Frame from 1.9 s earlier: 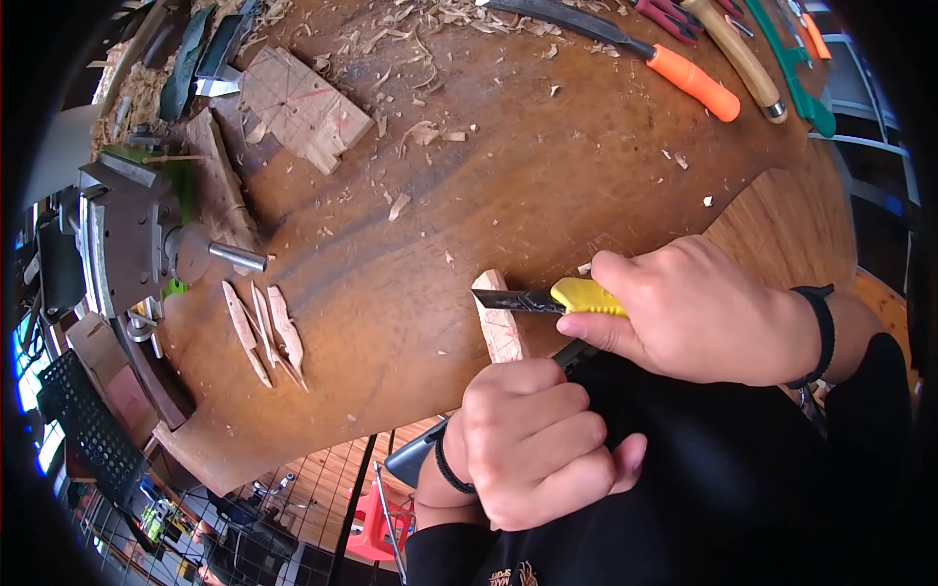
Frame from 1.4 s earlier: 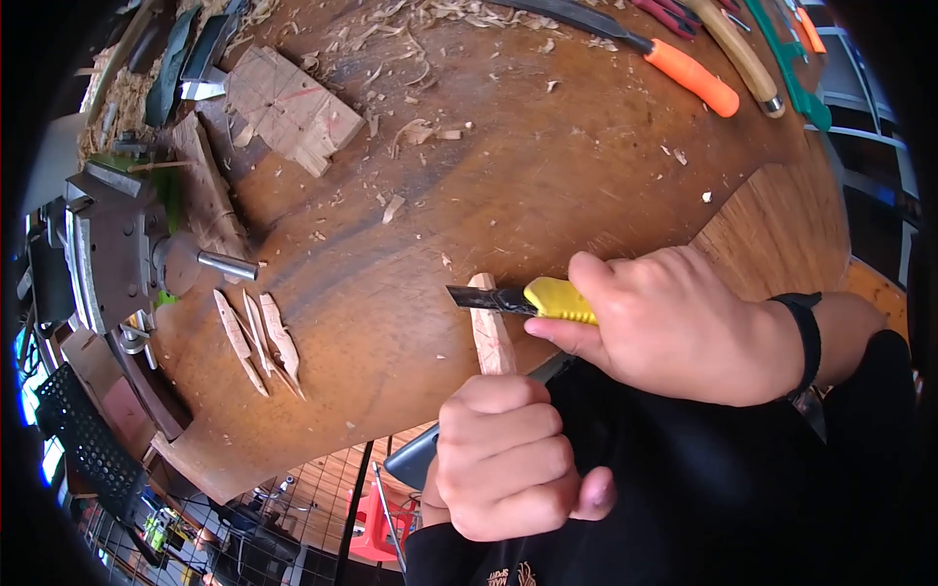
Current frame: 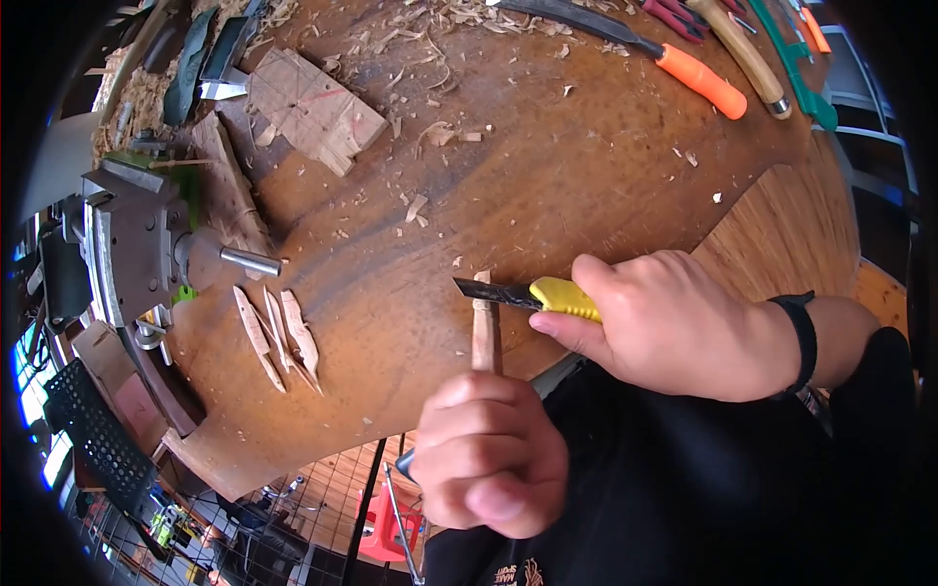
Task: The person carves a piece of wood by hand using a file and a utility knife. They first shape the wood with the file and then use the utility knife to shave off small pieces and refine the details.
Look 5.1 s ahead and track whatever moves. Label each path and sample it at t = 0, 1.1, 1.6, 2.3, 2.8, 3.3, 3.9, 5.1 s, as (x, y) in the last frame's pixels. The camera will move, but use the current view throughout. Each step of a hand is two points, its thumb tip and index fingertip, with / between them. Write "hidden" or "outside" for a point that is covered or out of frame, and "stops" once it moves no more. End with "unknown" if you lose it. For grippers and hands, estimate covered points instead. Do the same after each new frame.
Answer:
light wooden carving blank with red markings: (485, 337) (486, 334) (478, 347) (501, 345) (501, 337) (523, 350) (505, 332) (524, 326)
yellow utility knife: (558, 297) (548, 287) (585, 292) (562, 274) (573, 283) (564, 288) (591, 279) (607, 293)
left hand: (483, 492)/(500, 474) (495, 495)/(519, 478) (571, 440)/(524, 476) (597, 427)/(560, 467) (603, 432)/(551, 467) (599, 463)/(551, 464) (610, 425)/(551, 471) (658, 399)/(601, 450)
right hand: (540, 329)/(608, 308) (533, 320)/(595, 299) (559, 333)/(625, 296) (558, 308)/(615, 274) (558, 319)/(625, 284) (556, 326)/(620, 296) (575, 310)/(636, 290) (594, 326)/(658, 299)

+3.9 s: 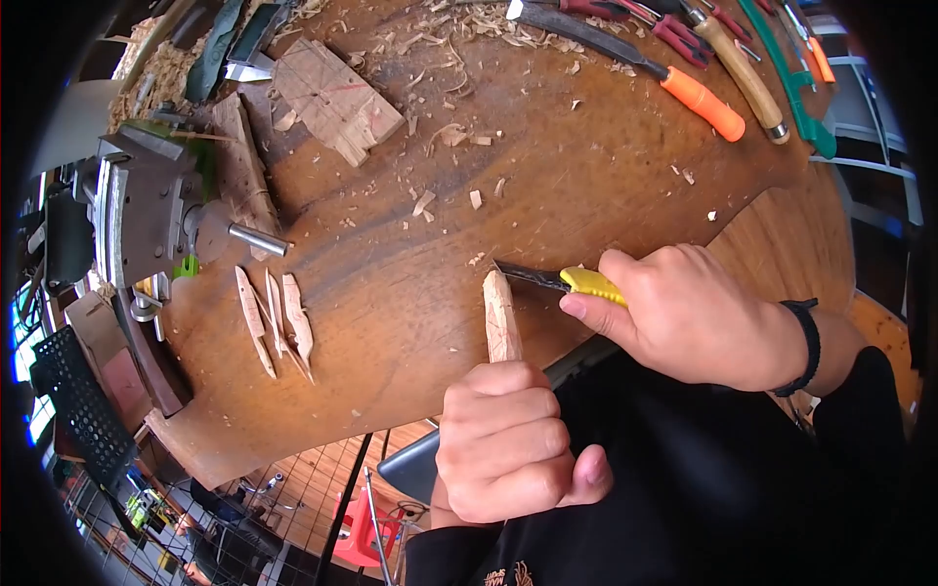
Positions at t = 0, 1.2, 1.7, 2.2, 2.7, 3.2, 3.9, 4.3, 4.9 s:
light wooden carving blank with red markings: (503, 325) (520, 321) (513, 323) (508, 321) (521, 321) (503, 321) (522, 326) (500, 333) (489, 322)
yellow utility knife: (586, 284) (601, 298) (564, 283) (579, 292) (572, 291) (582, 284) (593, 296) (567, 301) (578, 279)
left hand: (600, 421)/(540, 465) (648, 401)/(590, 447) (639, 413)/(569, 452) (626, 430)/(564, 457) (636, 413)/(569, 455) (625, 423)/(562, 461) (645, 414)/(586, 442) (627, 404)/(560, 452) (612, 421)/(535, 463)
right hand: (570, 312)/(629, 299) (588, 328)/(651, 308) (556, 317)/(621, 288) (564, 322)/(627, 302) (562, 319)/(618, 303) (561, 311)/(620, 294) (576, 334)/(636, 290) (557, 336)/(623, 298) (561, 313)/(627, 285)

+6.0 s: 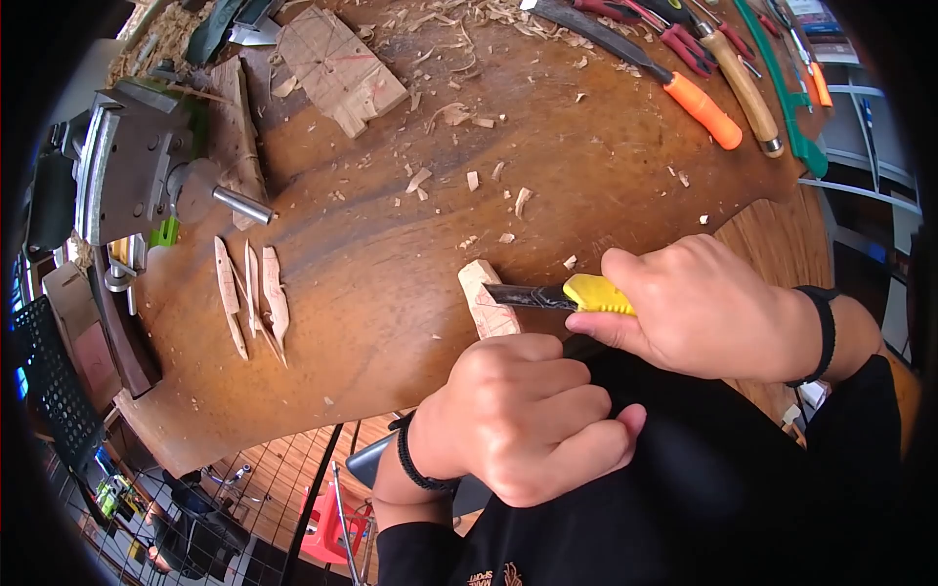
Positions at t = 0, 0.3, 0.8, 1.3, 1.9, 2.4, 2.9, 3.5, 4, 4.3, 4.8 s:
light wooden carving blank with red markings: (492, 314) (486, 306) (494, 314) (476, 315) (474, 308) (503, 317) (543, 316) (653, 227) (663, 227) (661, 227) (562, 275)
yellow utility knife: (592, 293) (546, 262) (574, 285) (536, 282) (548, 283) (544, 270) (567, 271) (689, 162) (693, 167) (691, 166) (620, 228)
left hand: (617, 394)/(553, 442) (611, 408)/(543, 446) (615, 407)/(557, 443) (599, 409)/(539, 450) (591, 427)/(516, 458) (618, 385)/(574, 423) (673, 397)/(631, 423) (419, 271)/(444, 182) (478, 229)/(504, 160) (452, 222)/(454, 148) (606, 316)/(537, 251)
right hand: (579, 330)/(643, 299) (536, 301)/(605, 269) (560, 322)/(630, 282) (532, 315)/(593, 283) (528, 310)/(601, 283) (530, 302)/(604, 281) (551, 318)/(536, 320) (664, 184)/(615, 199) (669, 200)/(641, 220) (667, 197)/(632, 217) (580, 280)/(567, 284)

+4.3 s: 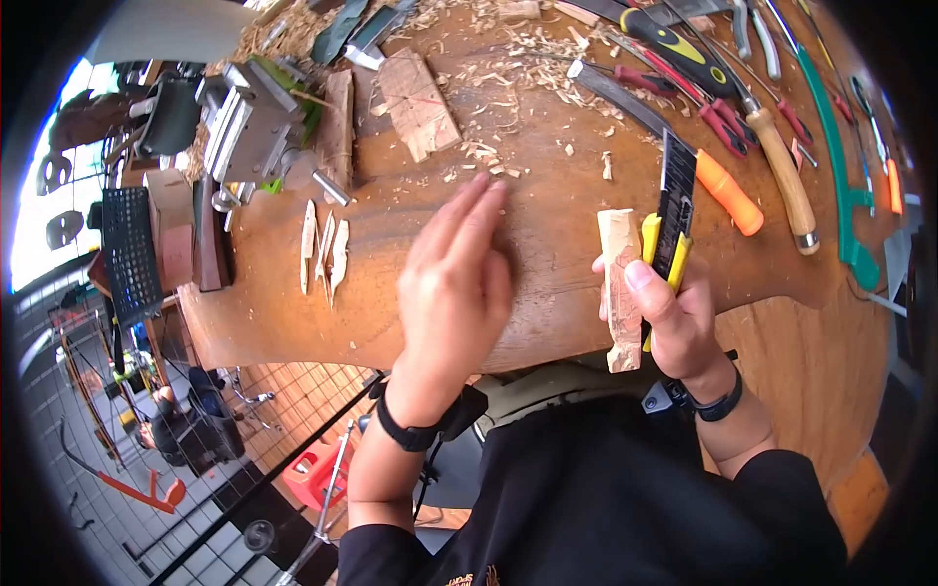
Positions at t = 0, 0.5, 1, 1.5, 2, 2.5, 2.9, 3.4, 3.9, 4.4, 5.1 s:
light wooden carving blank with red markings: (621, 289) (527, 303) (503, 307) (468, 320) (466, 327) (483, 323) (507, 318) (479, 307) (464, 281) (476, 306) (467, 287)
yellow utility knife: (667, 242) (571, 279) (556, 228) (546, 261) (528, 255) (570, 278) (574, 273) (587, 249) (588, 291) (542, 321) (528, 326)
left hand: (464, 243)/(476, 190) (564, 350)/(518, 280) (515, 334)/(486, 285) (486, 341)/(469, 302) (485, 351)/(471, 312) (499, 344)/(483, 307) (519, 335)/(494, 299) (494, 333)/(467, 282) (482, 301)/(444, 259) (480, 314)/(458, 291) (417, 450)/(461, 390)
right hand: (628, 263)/(603, 274) (525, 308)/(526, 311) (523, 224)/(529, 262) (480, 328)/(482, 270) (482, 280)/(497, 295) (503, 312)/(507, 278) (535, 290)/(541, 284) (538, 277)/(541, 275) (548, 300)/(574, 294) (532, 349)/(569, 324) (516, 355)/(559, 332)

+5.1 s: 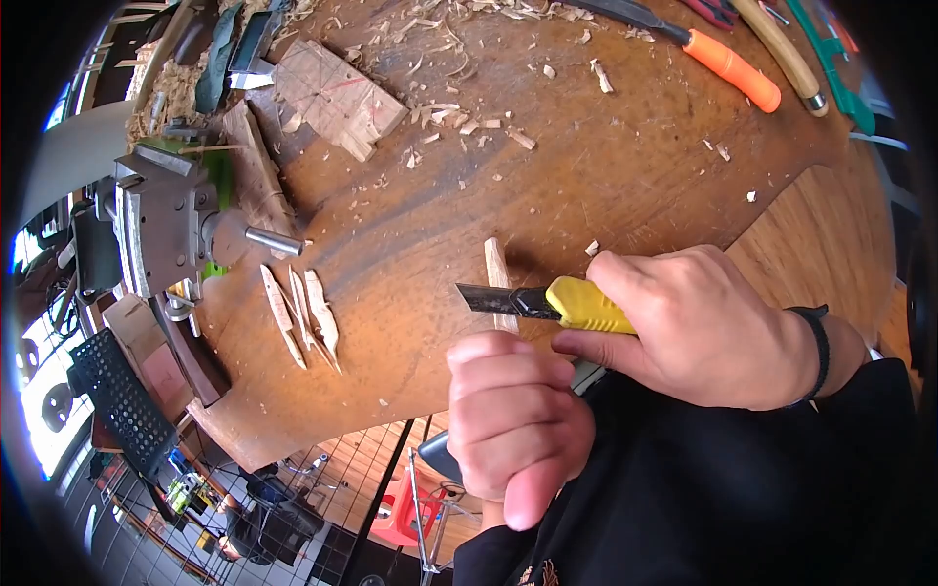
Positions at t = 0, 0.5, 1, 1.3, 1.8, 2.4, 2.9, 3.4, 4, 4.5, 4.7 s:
light wooden carving blank with red markings: (501, 296) (506, 303) (496, 299) (494, 298) (494, 292) (488, 286) (488, 292) (476, 297) (486, 295) stops
yellow utility knife: (582, 305) (603, 294) (613, 301) (616, 305) (587, 291) (623, 298) (617, 269) (624, 292) (588, 281) (611, 289) (593, 268)
left hand: (536, 539)/(551, 432) (525, 554)/(556, 433) (509, 507)/(537, 444) (506, 477)/(531, 442) (510, 478)/(531, 445) (506, 449)/(526, 440) (506, 432)/(512, 442) (472, 473)/(496, 445) (476, 464)/(505, 449) (481, 462)/(509, 447) (497, 459)/(517, 446)
right hand: (581, 345)/(620, 298) (605, 323)/(628, 282) (642, 304)/(642, 283) (641, 300)/(636, 280) (640, 295)/(633, 277) (664, 310)/(659, 293) (650, 286)/(651, 270) (646, 307)/(651, 291) (631, 296)/(629, 283) (652, 309)/(648, 293) (639, 292)/(639, 282)

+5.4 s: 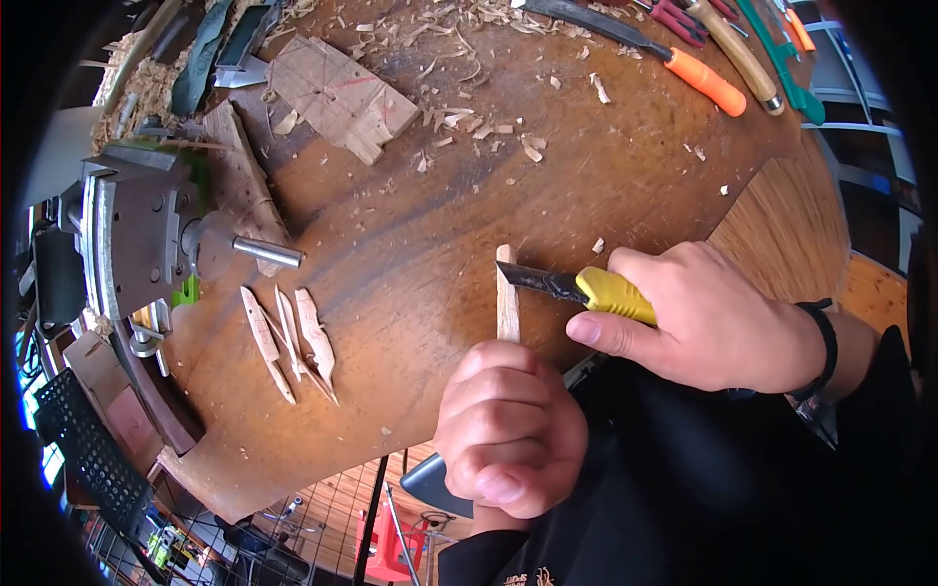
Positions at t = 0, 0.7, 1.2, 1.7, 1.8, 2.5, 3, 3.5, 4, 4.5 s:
light wooden carving blank with red markings: (507, 308) (517, 301) (514, 299) (482, 315) (483, 321) (473, 315) (520, 274) (532, 277) (517, 284) (521, 254)
yellow utility knife: (611, 294) (568, 275) (578, 271) (587, 271) (589, 271) (623, 241) (634, 211) (626, 222) (624, 235) (628, 243)
left hand: (474, 493)/(533, 455) (502, 475)/(545, 452) (469, 478)/(527, 458) (410, 470)/(466, 438) (422, 472)/(471, 436) (501, 324)/(445, 338) (542, 291)/(491, 299) (556, 295)/(499, 295) (546, 290)/(487, 284) (534, 269)/(491, 234)
right hand: (575, 324)/(640, 307) (546, 306)/(619, 294) (554, 298)/(624, 295) (560, 293)/(620, 296) (561, 292)/(625, 299) (608, 287)/(622, 246) (636, 243)/(621, 235) (624, 257)/(612, 235) (627, 284)/(612, 232) (642, 288)/(620, 239)

